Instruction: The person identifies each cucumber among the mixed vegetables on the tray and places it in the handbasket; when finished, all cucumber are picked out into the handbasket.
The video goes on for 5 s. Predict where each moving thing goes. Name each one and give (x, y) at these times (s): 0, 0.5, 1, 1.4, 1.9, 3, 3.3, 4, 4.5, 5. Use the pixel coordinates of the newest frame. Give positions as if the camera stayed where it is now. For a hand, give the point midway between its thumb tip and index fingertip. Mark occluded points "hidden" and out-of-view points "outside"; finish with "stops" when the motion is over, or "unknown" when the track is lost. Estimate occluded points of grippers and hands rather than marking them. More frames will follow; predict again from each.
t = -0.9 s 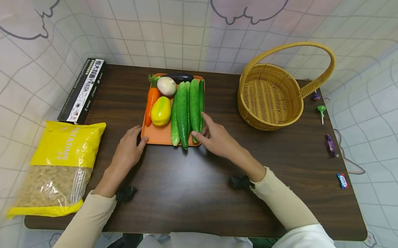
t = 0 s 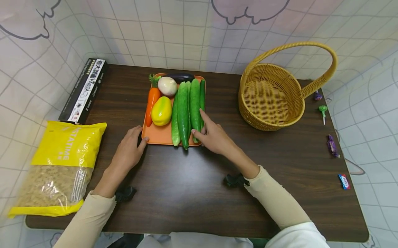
green cucumber: (195, 110) (195, 110) (195, 109) (198, 109) (216, 109) (271, 104) (260, 101) stops
right hand: (196, 120) (195, 109) (194, 106) (197, 104) (217, 108) (262, 100) (252, 99) (248, 96) (210, 104) (177, 103)

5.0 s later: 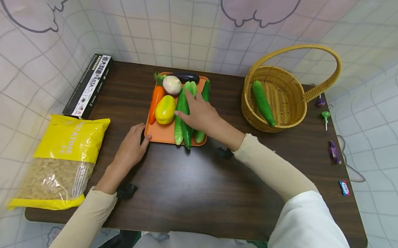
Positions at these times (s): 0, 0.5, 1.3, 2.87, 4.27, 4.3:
green cucumber: (185, 115) (187, 113) (197, 107) (286, 106) (273, 102) (273, 102)
right hand: (182, 102) (181, 103) (195, 95) (275, 96) (220, 112) (218, 112)

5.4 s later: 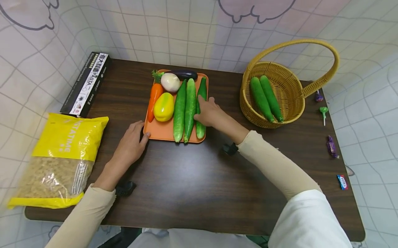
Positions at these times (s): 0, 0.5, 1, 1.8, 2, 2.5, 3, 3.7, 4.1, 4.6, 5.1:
green cucumber: (201, 108) (201, 108) (203, 109) (228, 112) (249, 120) (296, 116) (293, 102) (284, 102) stops
right hand: (196, 105) (196, 106) (199, 106) (227, 111) (248, 118) (290, 112) (284, 98) (280, 91) (257, 98) (205, 98) (189, 100)

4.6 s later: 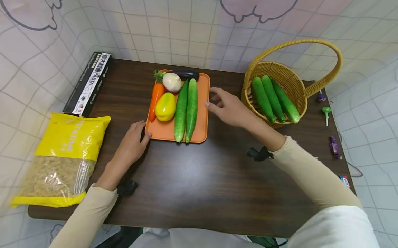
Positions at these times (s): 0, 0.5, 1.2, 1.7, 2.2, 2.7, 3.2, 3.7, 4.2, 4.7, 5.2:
green cucumber: (192, 110) (192, 110) (193, 110) (203, 109) (236, 125) (268, 121) (267, 99) (257, 98) stops
right hand: (206, 98) (191, 100) (192, 102) (202, 102) (233, 117) (262, 112) (260, 90) (253, 90) (230, 94) (194, 104) (180, 106)

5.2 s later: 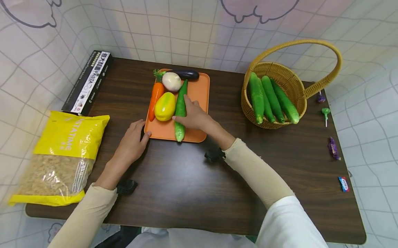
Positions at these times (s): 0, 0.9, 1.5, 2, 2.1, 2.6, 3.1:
green cucumber: (181, 110) (184, 112) (199, 110) (252, 110) (265, 113) (310, 102) (298, 97)
right hand: (180, 106) (182, 107) (197, 104) (247, 104) (261, 105) (297, 96) (287, 93)

